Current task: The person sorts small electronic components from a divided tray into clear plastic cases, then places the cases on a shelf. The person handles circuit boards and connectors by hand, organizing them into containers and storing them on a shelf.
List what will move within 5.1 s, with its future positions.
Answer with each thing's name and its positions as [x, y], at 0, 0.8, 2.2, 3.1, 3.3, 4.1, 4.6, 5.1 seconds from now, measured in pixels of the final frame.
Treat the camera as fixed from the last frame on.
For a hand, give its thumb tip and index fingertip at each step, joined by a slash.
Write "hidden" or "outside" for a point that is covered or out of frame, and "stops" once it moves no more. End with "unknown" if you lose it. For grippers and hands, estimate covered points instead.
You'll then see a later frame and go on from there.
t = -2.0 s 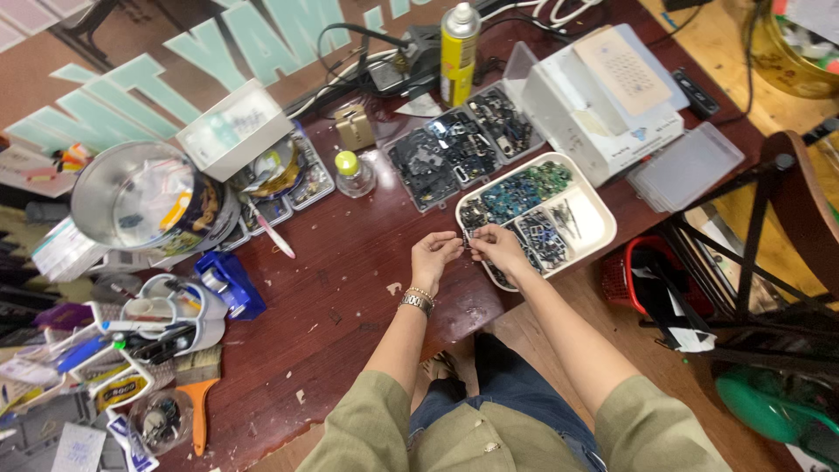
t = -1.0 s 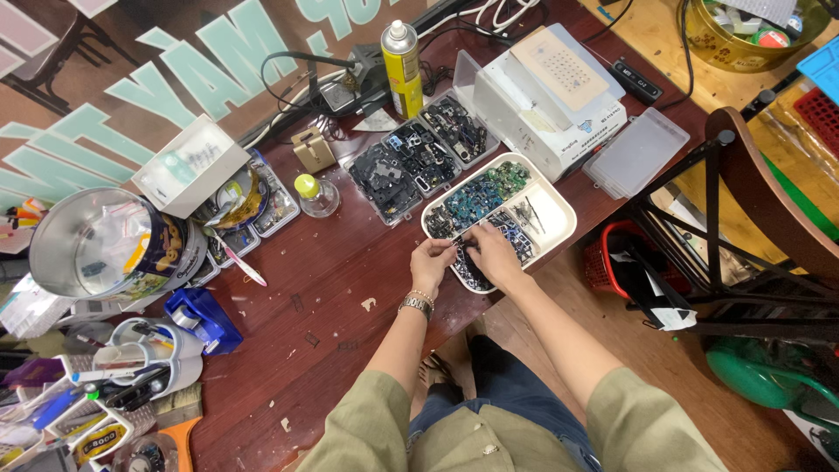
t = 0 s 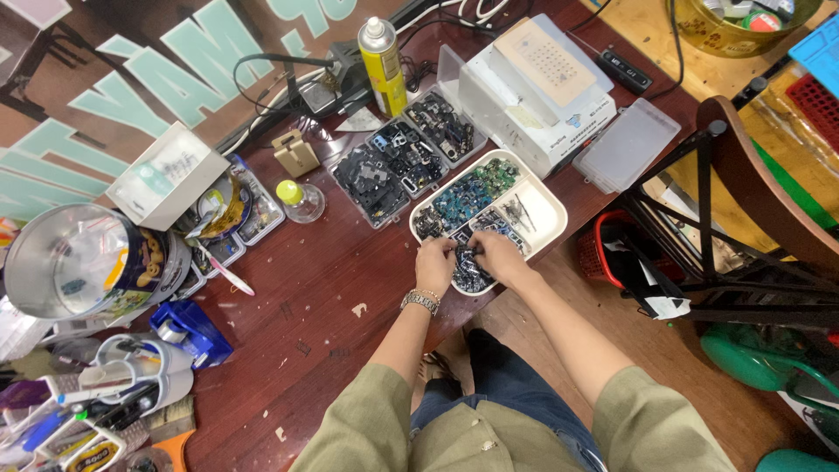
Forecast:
small dark connector piece: hidden hidden hidden [343, 306] [372, 268] [449, 240] [464, 230] hidden
left hand: [451, 253]/[453, 247] [439, 256]/[438, 252] [298, 335]/[284, 328] [304, 342]/[295, 338] [329, 319]/[326, 314] [445, 250]/[440, 242] [433, 278]/[418, 261] [408, 270]/[403, 259]
right hand: [479, 258]/[474, 246] [459, 264]/[456, 257] [313, 294]/[311, 295] [342, 318]/[340, 306] [371, 276]/[369, 270] [458, 240]/[458, 237] [463, 239]/[464, 225] [441, 247]/[441, 237]

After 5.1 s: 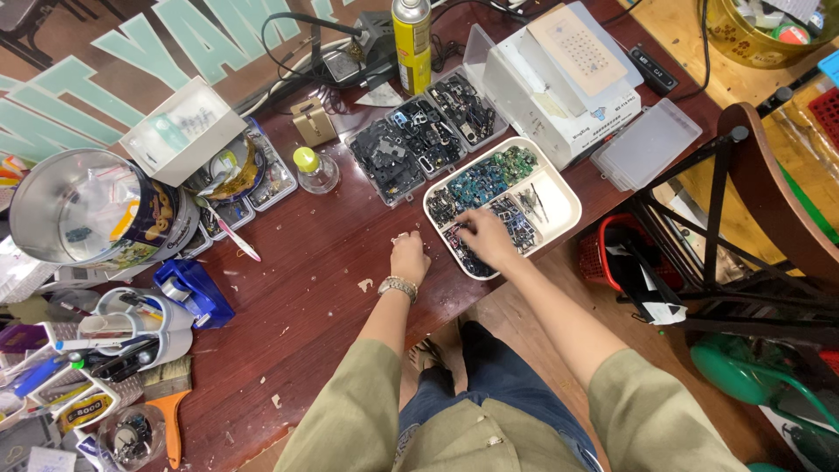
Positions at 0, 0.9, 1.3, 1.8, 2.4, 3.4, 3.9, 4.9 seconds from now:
white divided tray of components: [502, 206] [502, 206] [502, 206] [502, 206] [502, 206] [502, 206] [502, 206] [486, 220]
tiny dark phone part: hidden [413, 243] [467, 223] [476, 222] hidden hidden hidden hidden
left hand: [421, 255]/[418, 244] [410, 248]/[407, 241] [465, 229]/[463, 224] [453, 233]/[454, 227] [406, 221]/[407, 212] [470, 226]/[471, 216] [476, 248]/[478, 233] [432, 242]/[418, 229]
right hand: [459, 234]/[460, 225] [419, 239]/[418, 230] [471, 219]/[465, 214] [479, 233]/[479, 217] [437, 218]/[438, 212] [495, 213]/[494, 205] [508, 232]/[506, 216] [531, 203]/[550, 182]

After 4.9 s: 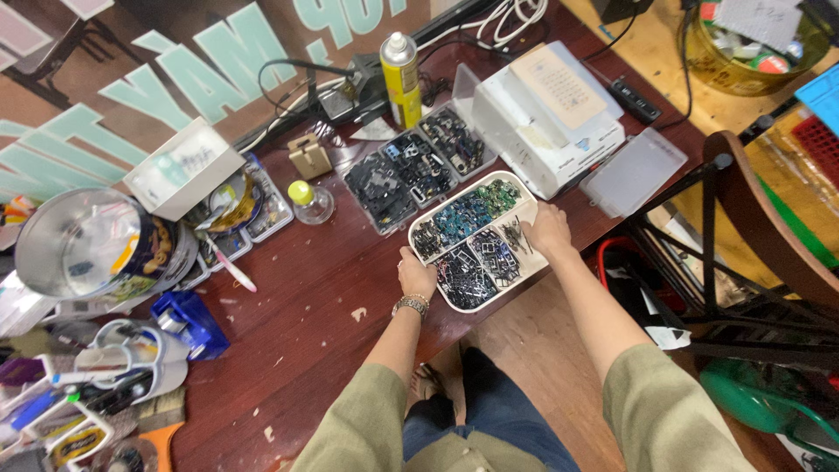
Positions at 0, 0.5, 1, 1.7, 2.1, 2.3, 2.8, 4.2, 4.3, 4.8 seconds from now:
white divided tray of components: [480, 240] [405, 279] [362, 302] [320, 305] stops
left hand: [428, 264]/[413, 251] [346, 295]/[326, 281] [314, 316]/[285, 311] [343, 233]/[335, 224] [368, 210]/[364, 215] [370, 215]/[364, 216] [381, 232]/[372, 232] [416, 133]/[401, 120] [413, 133]/[401, 120] [416, 126]/[407, 122]
right hand: [522, 222]/[539, 201] [450, 248]/[461, 235] [410, 262]/[417, 252] [410, 216]/[414, 207] [413, 214]/[420, 204] [415, 215]/[422, 205] [421, 225]/[426, 212] [483, 154]/[494, 141] [483, 153]/[493, 140] [482, 158]/[503, 144]

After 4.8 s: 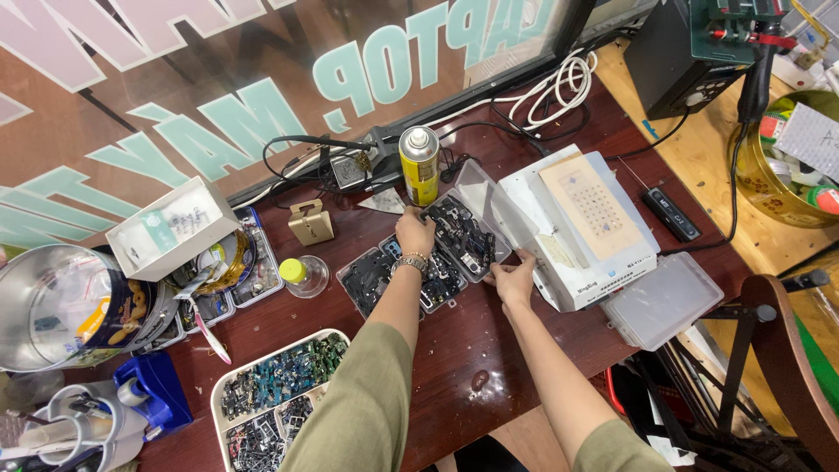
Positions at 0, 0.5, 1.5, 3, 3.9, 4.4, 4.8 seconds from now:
clear case of black and metallic parts: [463, 235] [456, 276] [500, 359] [519, 359] stops
left hand: [429, 218]/[420, 212] [424, 260]/[415, 239] [474, 330]/[470, 322] [428, 322]/[424, 309] [456, 324]/[440, 302] [458, 327]/[444, 301] [449, 306]/[432, 286]
right hand: [494, 265]/[518, 251] [502, 287]/[514, 273] [469, 400]/[493, 346] [480, 274]/[492, 267] [495, 285]/[512, 277] [468, 312]/[473, 288] [460, 303]/[468, 290]

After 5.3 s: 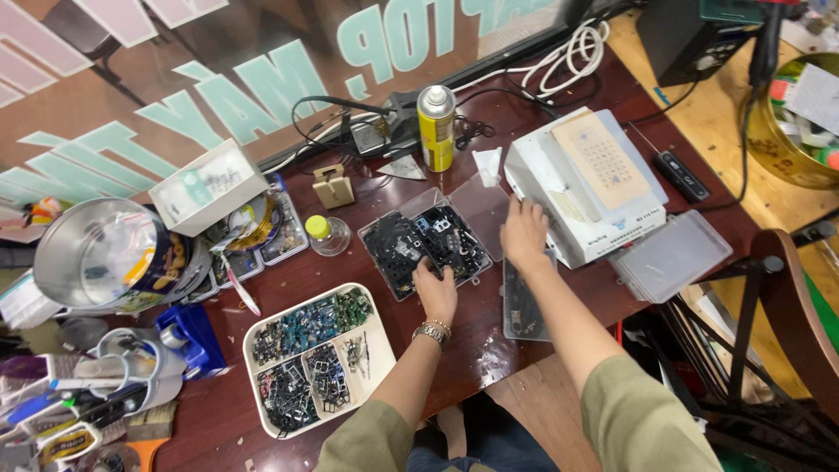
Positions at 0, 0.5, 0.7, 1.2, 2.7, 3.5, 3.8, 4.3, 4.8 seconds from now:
clear case of black and blue camera frames: [450, 239] [442, 236] [442, 238] [444, 241] [506, 268] [494, 268] [466, 257] [481, 263] [476, 265]
clear hinged plastic case: [674, 256] [674, 256] [674, 256] [674, 256] [674, 256] [674, 256] [674, 256] [674, 256] [653, 233]
left hand: [447, 267]/[425, 258] [423, 259]/[426, 259] [432, 255]/[428, 257] [441, 264]/[428, 254] [486, 283]/[476, 260] [472, 271]/[475, 262] [447, 263]/[455, 260] [469, 255]/[463, 245] [542, 246]/[536, 246]
right hand: [503, 227]/[515, 194] [440, 257]/[442, 244] [447, 268]/[449, 238] [453, 261]/[474, 229] [506, 284]/[533, 261] [485, 280]/[528, 257] [449, 290]/[494, 240] [535, 245]/[526, 240] [629, 262]/[647, 273]

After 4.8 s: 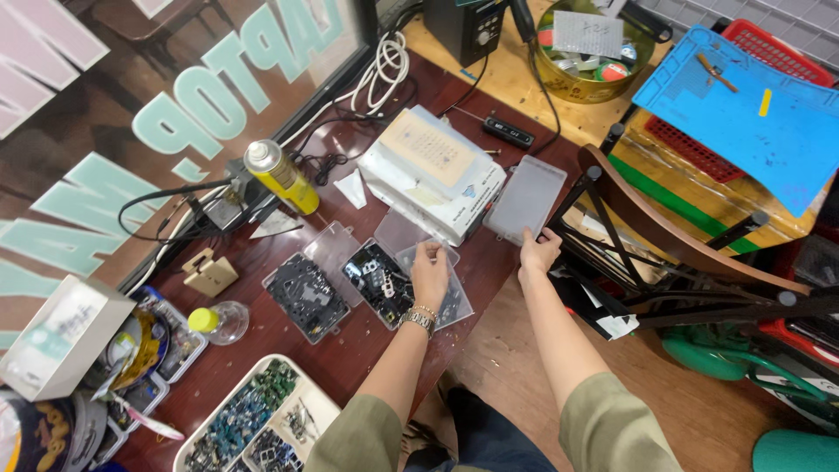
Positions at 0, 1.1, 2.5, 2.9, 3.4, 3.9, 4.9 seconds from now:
clear hinged plastic case: [527, 199] [352, 325] [336, 375] [333, 370] [334, 368] [335, 360] [371, 396]
bunch of small black and silver frames: hidden hidden [387, 281] [384, 279] [385, 277] [339, 319] [380, 365]
left hand: [443, 248]/[440, 250] [334, 309]/[351, 288] [299, 386]/[297, 381] [317, 396]/[312, 402] [332, 389]/[325, 398] [335, 375]/[331, 383] [339, 392]/[307, 373]
right hand: [527, 229]/[545, 232] [369, 327]/[389, 276] [386, 285]/[393, 258] [389, 307]/[377, 273] [395, 277]/[384, 271] [356, 322]/[337, 312] [395, 338]/[382, 322]

